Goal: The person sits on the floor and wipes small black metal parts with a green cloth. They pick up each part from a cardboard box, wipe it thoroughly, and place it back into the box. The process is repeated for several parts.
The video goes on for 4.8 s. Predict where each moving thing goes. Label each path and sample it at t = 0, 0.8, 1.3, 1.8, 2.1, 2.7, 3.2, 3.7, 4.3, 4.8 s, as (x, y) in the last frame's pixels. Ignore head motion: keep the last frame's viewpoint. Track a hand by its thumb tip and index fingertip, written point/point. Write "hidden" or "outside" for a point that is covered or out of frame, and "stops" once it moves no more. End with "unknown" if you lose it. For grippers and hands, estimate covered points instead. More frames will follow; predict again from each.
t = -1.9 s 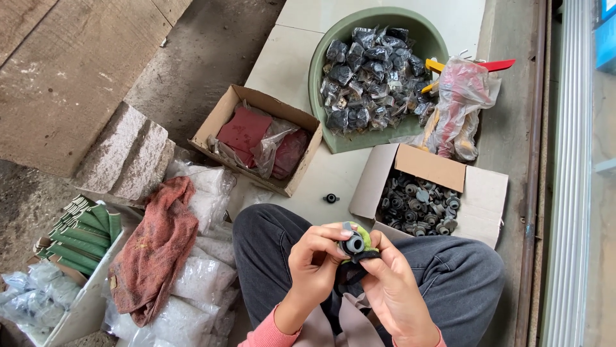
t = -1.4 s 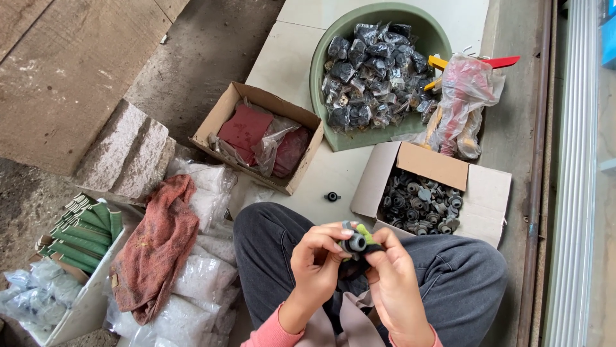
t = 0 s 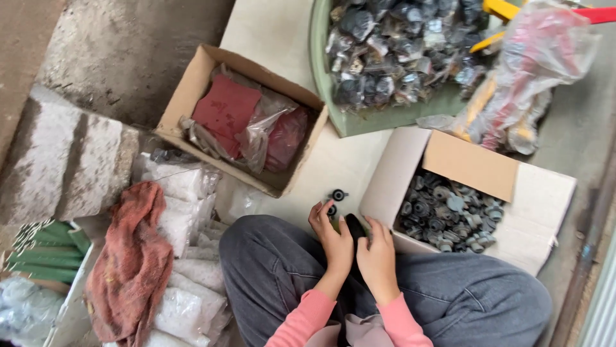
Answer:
green cloth with black trim: (355, 229) (364, 238) (363, 251) (349, 249) (378, 285) (431, 315) (394, 346) outside outside outside
small black round metal part: hidden (452, 193) (361, 223) (334, 245) (361, 281) outside outside outside (426, 312) outside
left hand: (340, 219)/(333, 202) (444, 194)/(446, 190) (358, 231)/(355, 223) (331, 251)/(327, 244) (354, 287)/(354, 278) outside outside outside (365, 323)/(366, 327) outside
right hand: (368, 240)/(366, 216) (463, 206)/(461, 193) (382, 238)/(377, 231) (358, 259)/(349, 246) (391, 265)/(379, 247) (442, 290)/(415, 280) (417, 325)/(399, 285) (424, 319)/(395, 302) (446, 336)/(429, 292) (437, 332)/(421, 328)

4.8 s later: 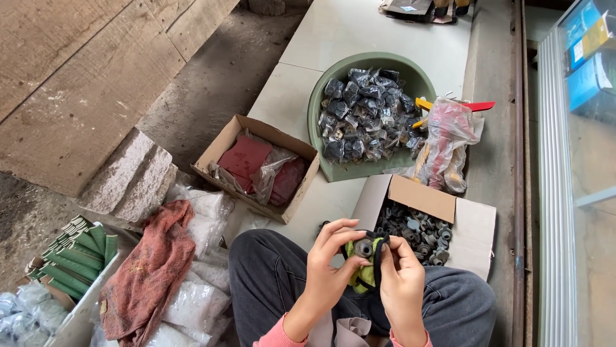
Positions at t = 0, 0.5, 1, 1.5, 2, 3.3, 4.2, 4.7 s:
green cloth with black trim: (366, 268) (369, 247) (360, 267) (368, 266) (354, 263) (368, 252) (366, 258) (358, 268)
left hand: (366, 252)/(364, 235) (351, 247)/(354, 230) (353, 249)/(355, 232) (347, 253)/(359, 249) (351, 245)/(349, 239) (354, 253)/(346, 239) (350, 255)/(341, 258) (348, 254)/(336, 258)
right hand: (384, 245)/(376, 248) (374, 251)/(365, 240) (379, 254)/(370, 243) (380, 256)/(364, 250) (366, 255)/(360, 246) (375, 267)/(364, 259) (381, 263)/(367, 258) (384, 258)/(366, 255)

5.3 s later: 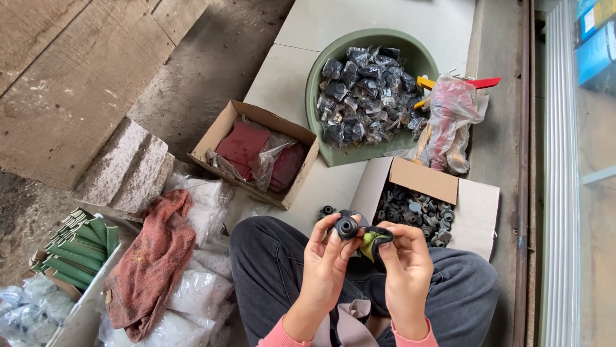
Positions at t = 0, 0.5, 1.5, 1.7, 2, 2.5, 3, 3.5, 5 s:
green cloth with black trim: (372, 241) (357, 269) (352, 264) (353, 269) (356, 276) (351, 320) outside outside (351, 270)
small black round metal part: (346, 227) (353, 243) (350, 242) (348, 244) (348, 252) (347, 285) (352, 337) (351, 325) (348, 244)
left hand: (338, 234)/(339, 218) (356, 250)/(352, 230) (349, 248)/(349, 227) (350, 248)/(349, 230) (351, 259)/(346, 235) (344, 295)/(341, 272) outside/(349, 318) (349, 339)/(345, 306) (344, 249)/(341, 240)
right hand: (384, 240)/(389, 234) (377, 238)/(372, 233) (365, 266)/(374, 268) (368, 262)/(374, 263) (372, 270)/(371, 268) (369, 309)/(354, 304) outside (375, 343)/(363, 343) (371, 257)/(360, 259)

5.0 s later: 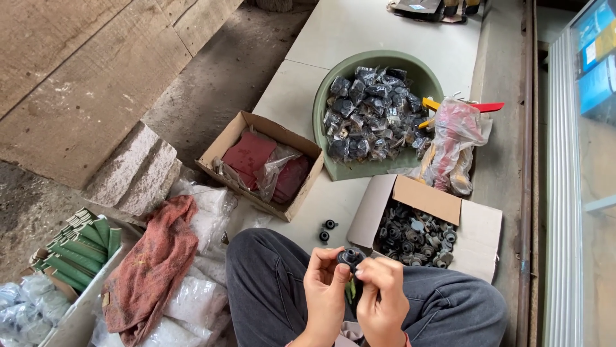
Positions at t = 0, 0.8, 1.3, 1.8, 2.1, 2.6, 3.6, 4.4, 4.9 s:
green cloth with black trim: (352, 285) (357, 286) (356, 284) (359, 283) stops
small black round metal part: (350, 258) (354, 261) (354, 260) (356, 260) (357, 261) (358, 264) stops
left hand: (346, 263)/(343, 254) (349, 267)/(345, 258) (348, 265)/(346, 256) (352, 266)/(347, 256) (353, 266)/(349, 256) (354, 269)/(350, 259) (356, 277)/(347, 261) (360, 274)/(353, 263) (358, 275)/(352, 265)
right hand: (373, 273)/(362, 274) (377, 272)/(368, 274) (375, 275)/(367, 278) (377, 271)/(371, 271) (380, 272)/(375, 277) (383, 272)/(376, 274) (378, 280)/(370, 282) (383, 285)/(376, 286) (379, 282)/(374, 276)

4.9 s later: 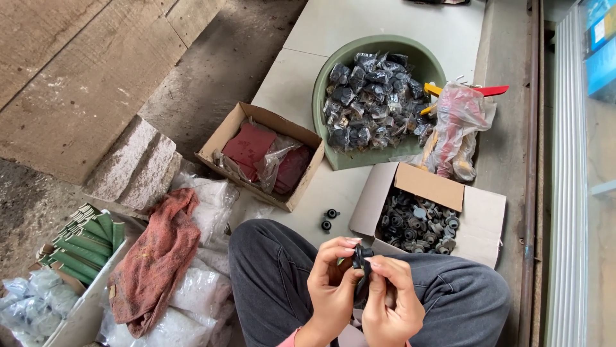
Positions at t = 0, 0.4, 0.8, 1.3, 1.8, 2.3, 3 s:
green cloth with black trim: (363, 276) (379, 267) (370, 277) (360, 279) (363, 281) (365, 279) (361, 283)
small black round metal part: (359, 257) (353, 247) (358, 257) (354, 260) (354, 265) (356, 260) (356, 271)
left hand: (359, 264)/(352, 255) (343, 252)/(347, 239) (358, 262)/(354, 245) (350, 261)/(357, 246) (346, 265)/(358, 253) (353, 265)/(354, 250) (345, 266)/(352, 265)
right hand: (380, 271)/(374, 265) (412, 255)/(413, 251) (393, 259)/(389, 253) (383, 260)/(378, 257) (377, 262)/(368, 264) (389, 261)/(384, 259) (377, 263)/(372, 264)

